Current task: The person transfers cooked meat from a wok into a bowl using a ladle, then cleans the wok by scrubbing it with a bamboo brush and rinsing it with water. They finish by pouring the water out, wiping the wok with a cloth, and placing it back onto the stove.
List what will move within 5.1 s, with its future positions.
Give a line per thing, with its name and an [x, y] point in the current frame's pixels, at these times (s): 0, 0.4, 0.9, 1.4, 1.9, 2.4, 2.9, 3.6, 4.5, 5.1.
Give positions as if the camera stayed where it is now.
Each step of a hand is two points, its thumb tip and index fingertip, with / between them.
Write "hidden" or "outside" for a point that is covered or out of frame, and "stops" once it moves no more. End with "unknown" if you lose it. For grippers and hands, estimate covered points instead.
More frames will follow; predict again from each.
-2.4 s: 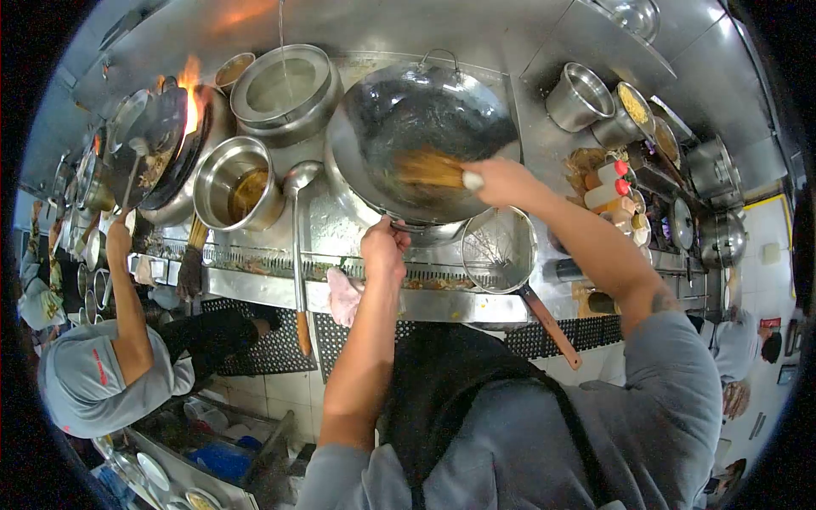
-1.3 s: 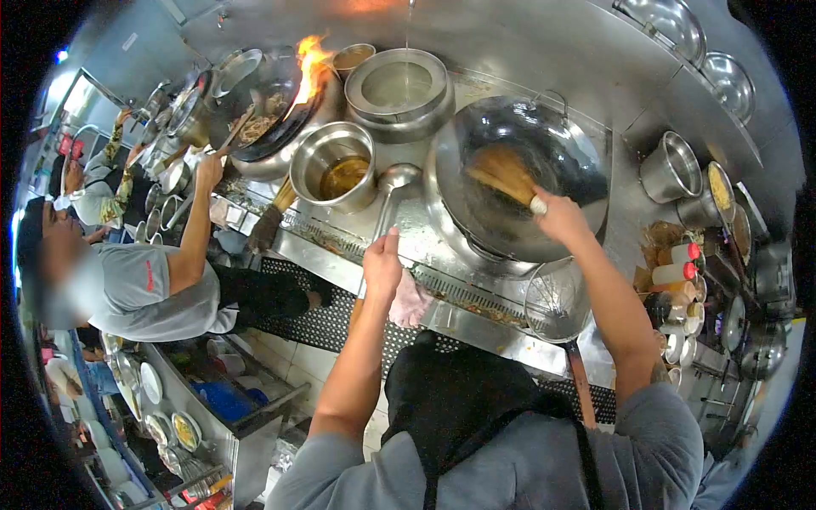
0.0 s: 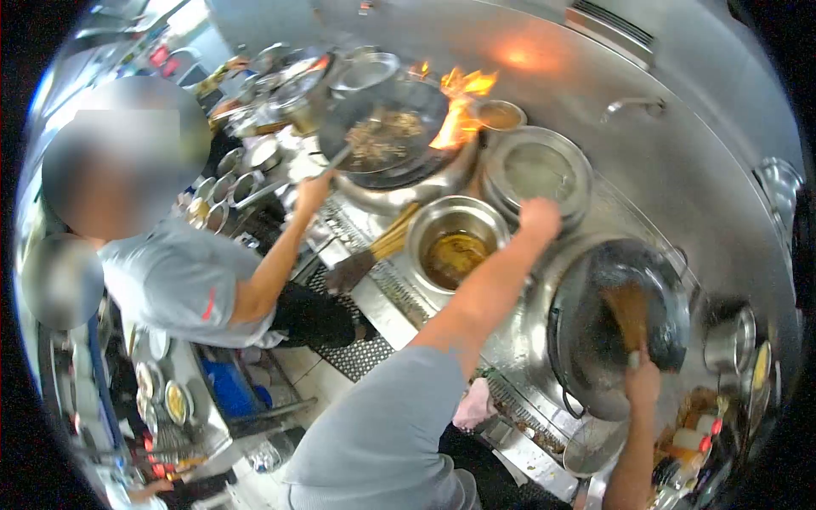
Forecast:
large black wok: [621, 326] [621, 326] [622, 330] [623, 325] [619, 332] [617, 343] [620, 358] [635, 377] [684, 400] [636, 360]
bamboo wok brush: [630, 321] [620, 327] [606, 372] [610, 389] [682, 368] [659, 462] [643, 476] [614, 477] [608, 508] [611, 502]
left hand: [551, 218]/[547, 214] [570, 373]/[547, 356] [566, 387]/[571, 392] [564, 374]/[570, 384] [565, 377]/[572, 388] [564, 389]/[567, 395] [561, 401]/[560, 414] [568, 418]/[557, 431] [614, 435]/[597, 448] [604, 367]/[601, 381]
right hand: [635, 374]/[649, 348] [629, 367]/[640, 339] [614, 409]/[626, 378] [618, 424]/[628, 392] [671, 415]/[687, 392] [646, 495]/[653, 478] [642, 492]/[637, 485] [618, 484]/[611, 479] outside outside

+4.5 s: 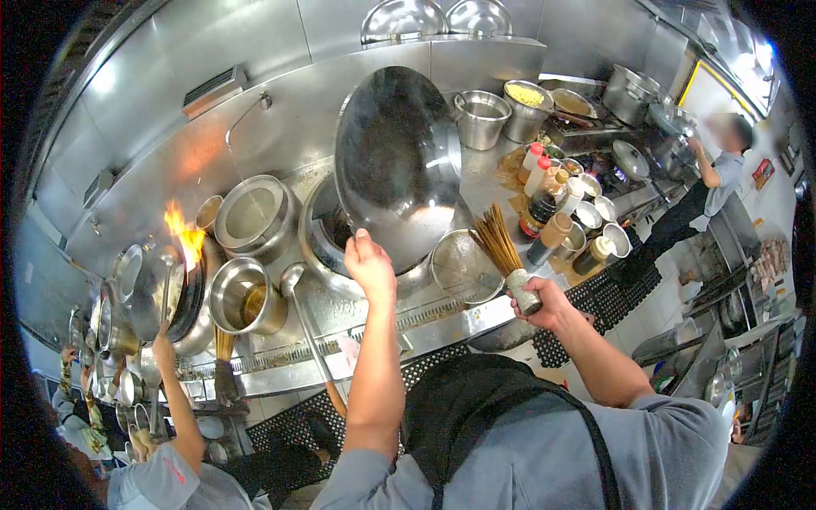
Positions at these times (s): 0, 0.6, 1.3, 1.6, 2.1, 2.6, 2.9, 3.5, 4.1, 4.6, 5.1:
large black wok: [398, 166] [360, 201] [371, 209] [378, 208] [363, 214] [363, 214] [363, 214] [358, 224] [358, 222] [355, 214] [354, 205]
bamboo wok brush: [506, 258] [511, 256] [499, 236] [497, 237] [502, 246] [481, 226] [396, 216] [367, 213] [373, 209] [359, 193] [373, 248]
left hand: [359, 229]/[368, 247] [326, 225]/[333, 231] [363, 266]/[372, 270] [367, 269]/[377, 270] [473, 332]/[481, 329] [478, 336]/[483, 334] [421, 278]/[404, 273] [395, 272]/[392, 270] [398, 269]/[394, 268] [402, 277]/[400, 271] [393, 275]/[392, 271]
right hand: [524, 286]/[513, 283] [527, 293]/[525, 285] [523, 265]/[519, 258] [525, 259]/[518, 257] [535, 276]/[530, 265] [521, 261]/[514, 242] [455, 217]/[431, 195] [400, 213]/[382, 199] [401, 215]/[383, 196] [387, 204]/[371, 189] [418, 244]/[389, 233]

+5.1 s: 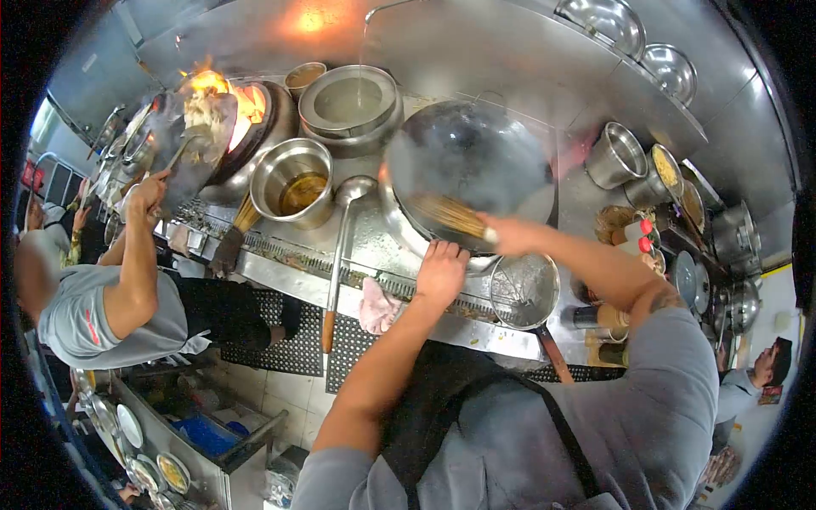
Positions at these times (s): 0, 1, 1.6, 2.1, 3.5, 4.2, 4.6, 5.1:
bamboo wok brush: [455, 219] [477, 189] [562, 139] [465, 226] [429, 183] [457, 176] [460, 154] [469, 222]
right hand: [500, 245]/[479, 215] [526, 225]/[510, 192] [581, 180]/[576, 154] [525, 215]/[511, 192] [462, 217]/[459, 180] [497, 204]/[479, 182] [471, 196]/[482, 172] [525, 228]/[512, 207]

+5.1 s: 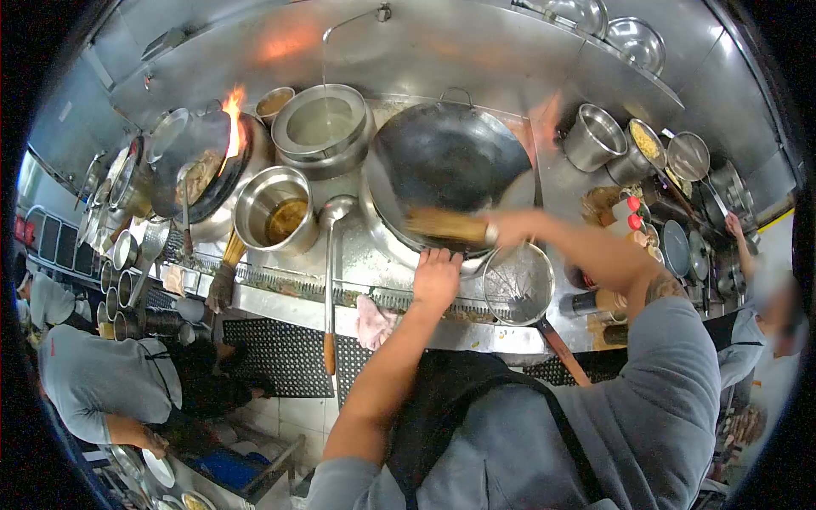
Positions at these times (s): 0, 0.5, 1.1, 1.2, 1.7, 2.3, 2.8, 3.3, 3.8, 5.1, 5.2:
large black wok: [450, 177] [453, 177] [455, 177] [455, 175] [454, 174] [456, 174] [457, 179] [436, 181] [427, 192] [445, 180] [445, 181]
bamboo wok brush: [453, 227] [520, 148] [478, 168] [486, 205] [462, 148] [422, 207] [529, 154] [423, 198] [417, 180] [430, 231] [493, 216]
right hand: [509, 224]/[494, 206] [543, 185]/[543, 157] [522, 201]/[511, 165] [524, 200]/[512, 177] [493, 184]/[486, 158] [467, 237]/[453, 219] [553, 177]/[552, 155] [466, 221]/[443, 191] [462, 206]/[441, 174] [481, 248]/[455, 217] [530, 227]/[511, 207]

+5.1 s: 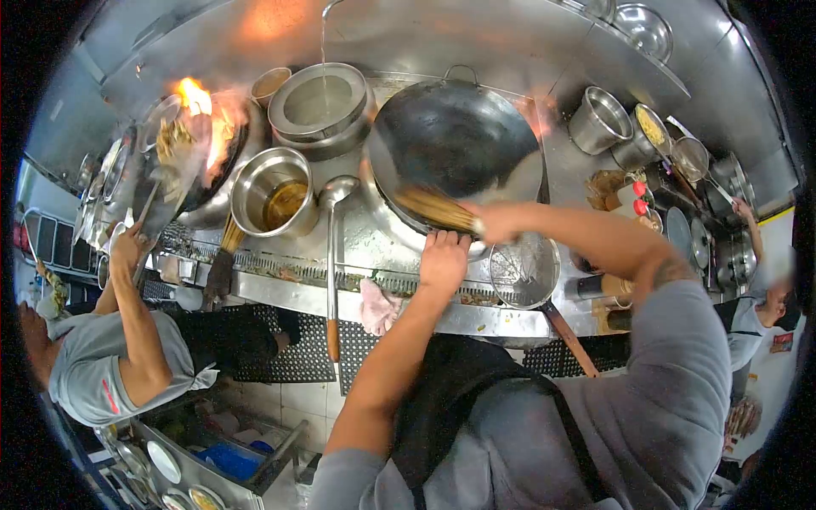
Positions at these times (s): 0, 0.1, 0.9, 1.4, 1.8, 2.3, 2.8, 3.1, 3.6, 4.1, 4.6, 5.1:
bamboo wok brush: [439, 210] [503, 195] [509, 191] [529, 92] [504, 94] [448, 190] [431, 155] [406, 149] [535, 122] [625, 130] [577, 255] [570, 254]
left hand: [462, 250]/[463, 243] [460, 252]/[462, 246] [465, 249]/[461, 247] [466, 245]/[462, 244] [466, 248]/[460, 247] [463, 248]/[460, 246] [460, 252]/[460, 248] [460, 248]/[460, 243] [461, 252]/[459, 249] [468, 255]/[465, 244] [366, 377]/[352, 369] [343, 345]/[329, 344]
right hand: [492, 229]/[465, 195] [541, 207]/[521, 186] [552, 192]/[527, 165] [548, 136]/[548, 107] [524, 135]/[526, 111] [495, 198]/[490, 181] [462, 196]/[459, 169] [444, 194]/[434, 154] [529, 187]/[527, 176] [615, 191]/[637, 167] [568, 289]/[585, 271] [525, 335]/[531, 313]

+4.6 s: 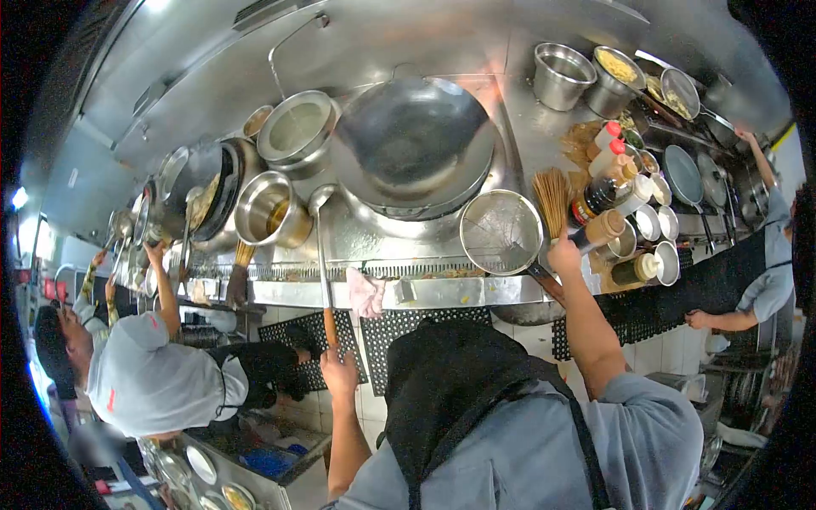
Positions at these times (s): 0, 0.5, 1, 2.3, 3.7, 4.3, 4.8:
long steel ladle with wooden handle: [323, 270] [325, 259] [318, 298] [473, 206] [514, 197] [427, 191] [287, 208]
left hand: [349, 353]/[337, 346] [338, 330]/[327, 331] [329, 392]/[330, 388] [337, 356]/[336, 357] [425, 215]/[412, 212] [380, 294]/[366, 281] [357, 474]/[353, 476]
right hand: [551, 247]/[568, 225] [490, 295]/[492, 271] [355, 364]/[359, 337] [491, 287]/[503, 292] [536, 282]/[543, 284] [460, 270]/[470, 273] [285, 236]/[289, 239]

